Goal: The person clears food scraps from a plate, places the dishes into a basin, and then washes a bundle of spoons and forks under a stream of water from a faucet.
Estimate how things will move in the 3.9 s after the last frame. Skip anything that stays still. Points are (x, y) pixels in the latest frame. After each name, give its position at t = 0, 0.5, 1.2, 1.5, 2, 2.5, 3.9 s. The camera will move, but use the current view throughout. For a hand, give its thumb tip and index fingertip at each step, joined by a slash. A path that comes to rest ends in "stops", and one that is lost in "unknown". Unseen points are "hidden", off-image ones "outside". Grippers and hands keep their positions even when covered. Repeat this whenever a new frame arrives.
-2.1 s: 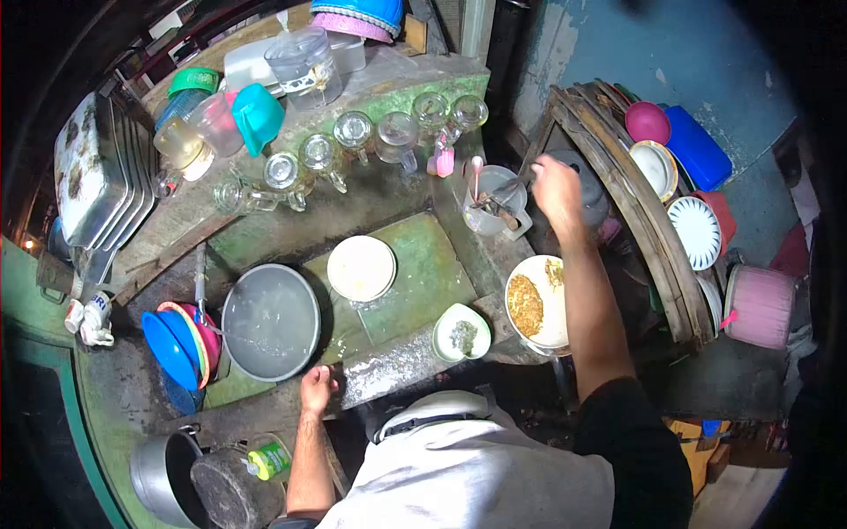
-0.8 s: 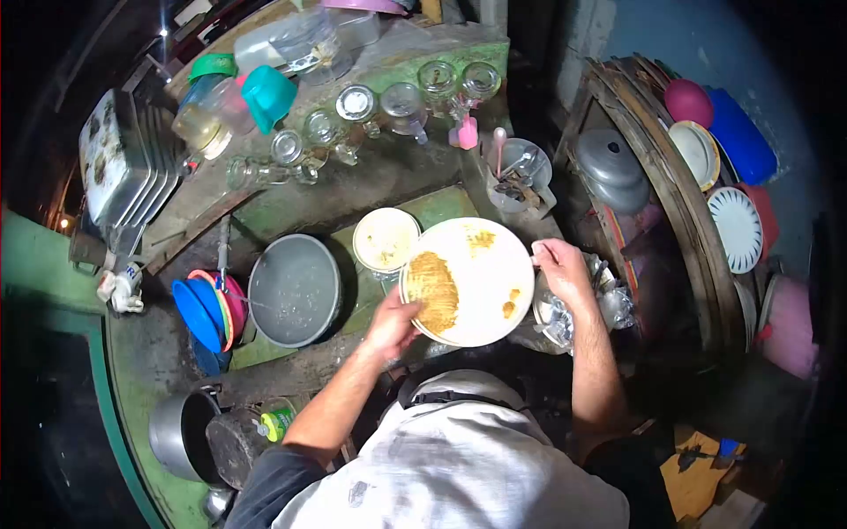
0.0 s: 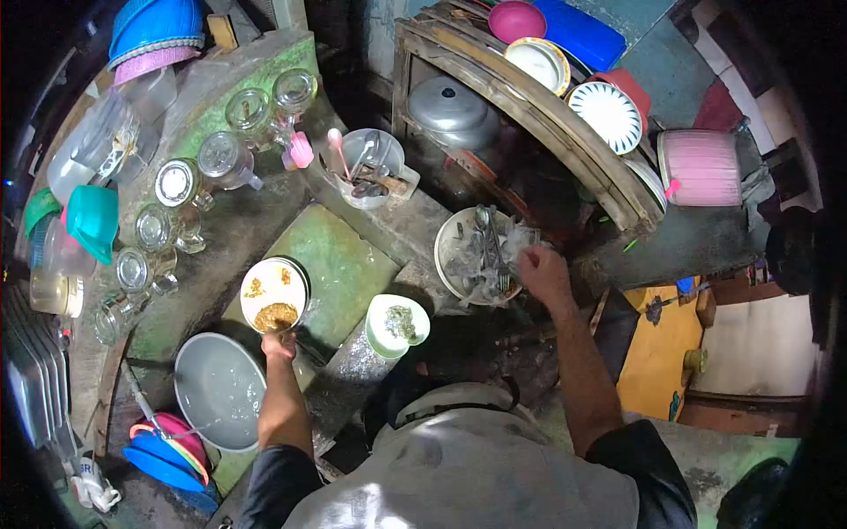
white plate with orange food scraps: (273, 296) (270, 294) (270, 294) (270, 294) (267, 296) (272, 296) (296, 247)
white round plate: (479, 255) (478, 257) (441, 285) (313, 367) (263, 453) (252, 448) (282, 456)
bundle of metal spoons and forks: (491, 249) (491, 249) (456, 246) (293, 357) (243, 445) (231, 440) (260, 451)
crumpled clear plastic wrappers: (500, 267) (499, 268) (449, 294) (303, 368) (248, 429) (235, 423) (255, 425)
left hand: (270, 324)/(275, 321) (359, 308)/(352, 295) (408, 333)/(382, 281) (312, 428)/(290, 387) (270, 491)/(254, 472) (253, 488)/(242, 468) (295, 489)/(280, 474)
right hand: (520, 258)/(525, 251) (517, 243)/(527, 223) (507, 253)/(501, 234) (332, 335)/(319, 293) (299, 285)/(304, 284) (309, 294)/(310, 288) (258, 316)/(261, 296)

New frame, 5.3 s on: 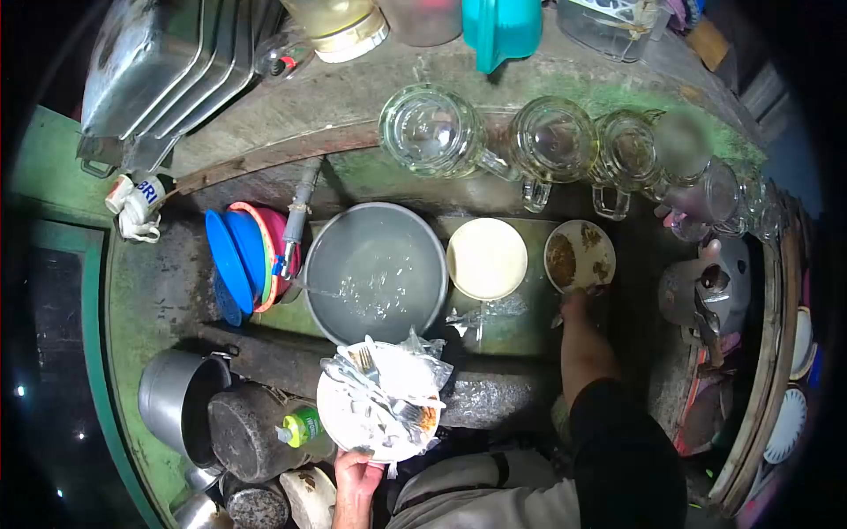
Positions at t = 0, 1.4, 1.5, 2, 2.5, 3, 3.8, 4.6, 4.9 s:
white plate with orange food scraps: (580, 257) (557, 277) (557, 277) (557, 277) (557, 277) hidden hidden hidden hidden
white round plate: (379, 402) (463, 342) (473, 337) (491, 328) (519, 314) (538, 283) (549, 304) stops
bundle of metal spoons and forks: (373, 390) (469, 313) (475, 307) (479, 313) (508, 290) (571, 276) (443, 323) (492, 347) (438, 330)
crumpled clear plastic wrappers: (402, 384) (474, 331) (488, 329) (515, 336) (542, 322) (581, 322) (480, 356) (488, 385) (458, 370)
left hand: (366, 457)/(357, 417) (442, 392)/(426, 345) (451, 388)/(435, 342) (474, 383)/(456, 341) (497, 359)/(484, 320) (517, 302)/(493, 286) (475, 336)/(474, 321) (493, 372)/(485, 346) (475, 378)/(469, 355)
right hand: (573, 281)/(569, 285) (490, 335)/(513, 319) (469, 343)/(504, 312) (483, 347)/(494, 328) (512, 323)/(515, 296) (564, 316)/(566, 292) (538, 335)/(530, 321) (572, 312)/(562, 317) (528, 345)/(531, 348)

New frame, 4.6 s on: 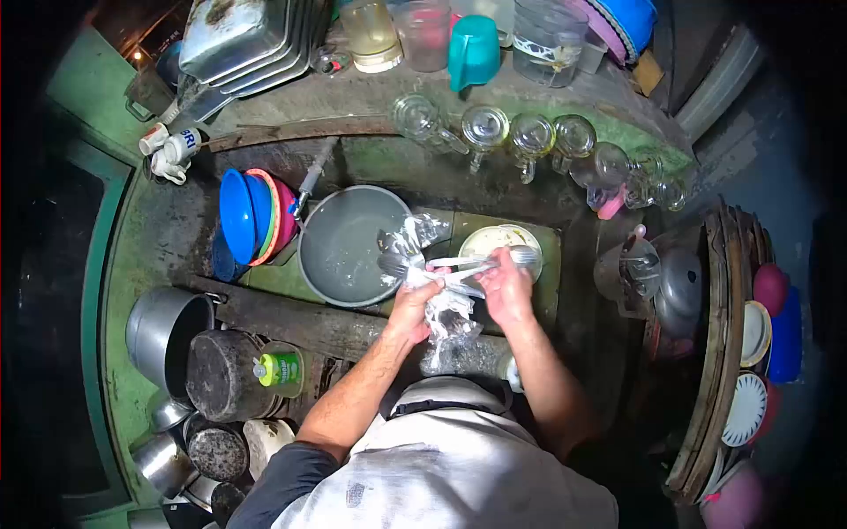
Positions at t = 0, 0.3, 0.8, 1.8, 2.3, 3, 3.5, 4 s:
bundle of metal spoons and forks: (443, 268) (406, 250) (419, 242) (418, 256) (416, 264) (453, 279) (484, 266) (459, 243)
crumpled clear plastic wrappers: (439, 298) (418, 281) (403, 274) (420, 293) (417, 299) (398, 276) (428, 277) (424, 289)
left hand: (443, 283)/(439, 269) (430, 287)/(427, 272) (422, 284)/(425, 263) (432, 287)/(436, 271) (424, 295)/(427, 282) (393, 255)/(391, 247) (446, 284)/(444, 273) (431, 298)/(440, 275)
right hand: (503, 249)/(496, 254) (465, 249)/(468, 255) (439, 251)/(444, 251) (460, 253)/(463, 253) (517, 233)/(511, 234) (448, 284)/(454, 282) (485, 250)/(479, 249) (442, 256)/(445, 248)

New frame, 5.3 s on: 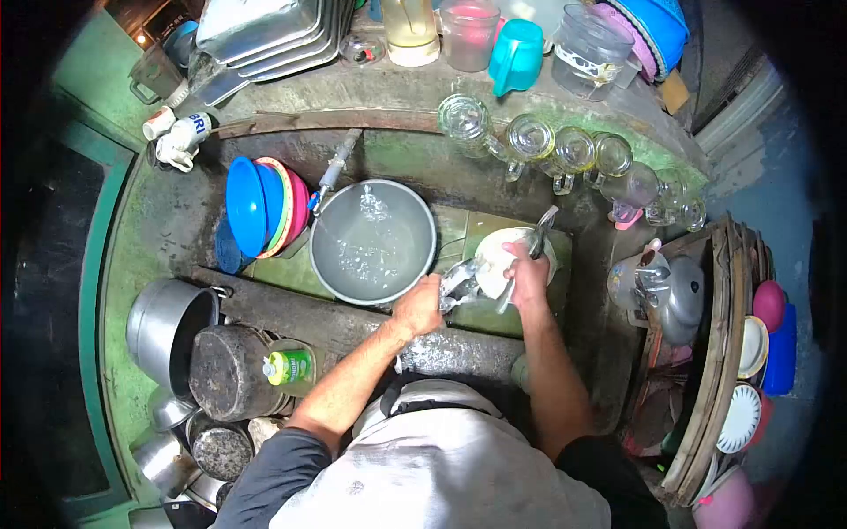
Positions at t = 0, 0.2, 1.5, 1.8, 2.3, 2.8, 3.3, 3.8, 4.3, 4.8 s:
bundle of metal spoons and forks: (525, 258) (495, 266) (532, 264) (484, 270) (497, 264) (469, 295) (510, 265) (525, 242) (540, 255) (537, 249)
crumpled clear plastic wrappers: (454, 287) (459, 281) (437, 292) (451, 298) (449, 302) (442, 305) (450, 295) (462, 304) (433, 298) (452, 294)
left hand: (436, 307)/(438, 285) (444, 305)/(441, 280) (440, 304)/(444, 282) (456, 307)/(462, 285) (449, 316)/(460, 296) (444, 308)/(451, 288) (441, 314)/(451, 295) (459, 323)/(464, 316) (450, 287)/(453, 284) (453, 300)/(457, 288)
right hand: (513, 244)/(514, 242) (478, 264)/(485, 261) (521, 250)/(521, 254) (470, 267)/(471, 271) (479, 267)/(482, 268) (479, 314)/(478, 311) (492, 273)/(492, 270) (503, 239)/(499, 245) (528, 238)/(531, 244) (518, 237)/(528, 234)

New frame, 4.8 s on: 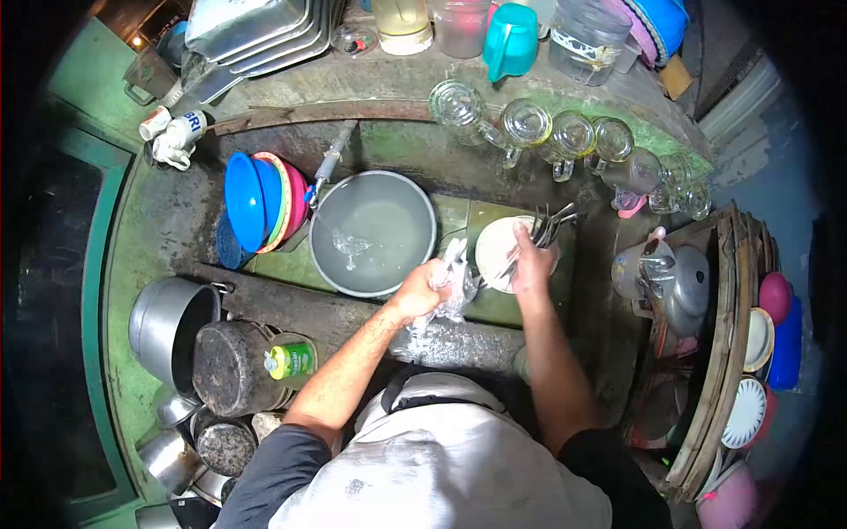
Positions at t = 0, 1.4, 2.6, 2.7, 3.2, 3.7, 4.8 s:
bundle of metal spoons and forks: (537, 238) (510, 285) (490, 260) (475, 262) (530, 257) (494, 276) (527, 275)
crumpled clear plastic wrappers: (451, 284) (436, 310) (460, 299) (466, 298) (418, 303) (434, 278) (467, 326)
left hand: (453, 291)/(456, 278) (420, 318)/(437, 302) (461, 301)/(461, 295) (460, 299)/(460, 293) (422, 305)/(425, 301) (439, 281)/(445, 273) (468, 331)/(471, 321)
right hand: (518, 226)/(528, 222) (508, 300)/(509, 293) (472, 269)/(478, 273) (465, 275)/(466, 275) (510, 263)/(511, 265) (480, 288)/(487, 285) (521, 268)/(514, 269)

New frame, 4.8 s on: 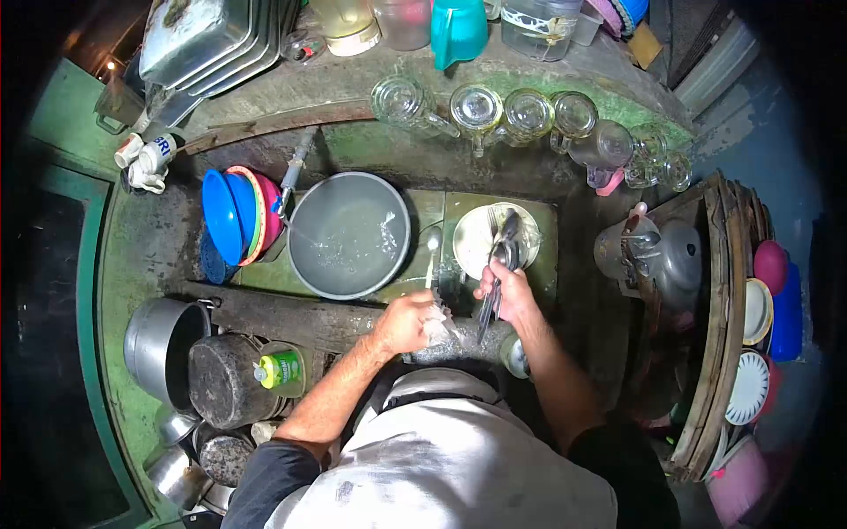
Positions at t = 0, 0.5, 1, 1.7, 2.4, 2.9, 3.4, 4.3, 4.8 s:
bundle of metal spoons and forks: (500, 264) (471, 261) (562, 263) (598, 330) (521, 265) (408, 251) (361, 244) (378, 258) (394, 268)
crumpled clear plastic wrappers: (438, 323) (443, 307) (470, 253) (501, 240) (334, 288) (181, 258) (207, 260) (213, 259) hidden
left hand: (440, 327)/(442, 317) (445, 319)/(451, 312) (463, 265)/(464, 243) (505, 250)/(510, 236) (315, 282)/(317, 282) (180, 251)/(177, 259) (223, 256)/(212, 245) (253, 269)/(251, 270) (209, 250)/(204, 252)
right hand: (493, 258)/(486, 259) (455, 270)/(455, 275) (548, 275)/(552, 278) (584, 341)/(585, 339) (518, 295)/(521, 283) (403, 271)/(407, 266) (358, 262)/(358, 259) (372, 278)/(376, 274) (381, 279)/(382, 279)

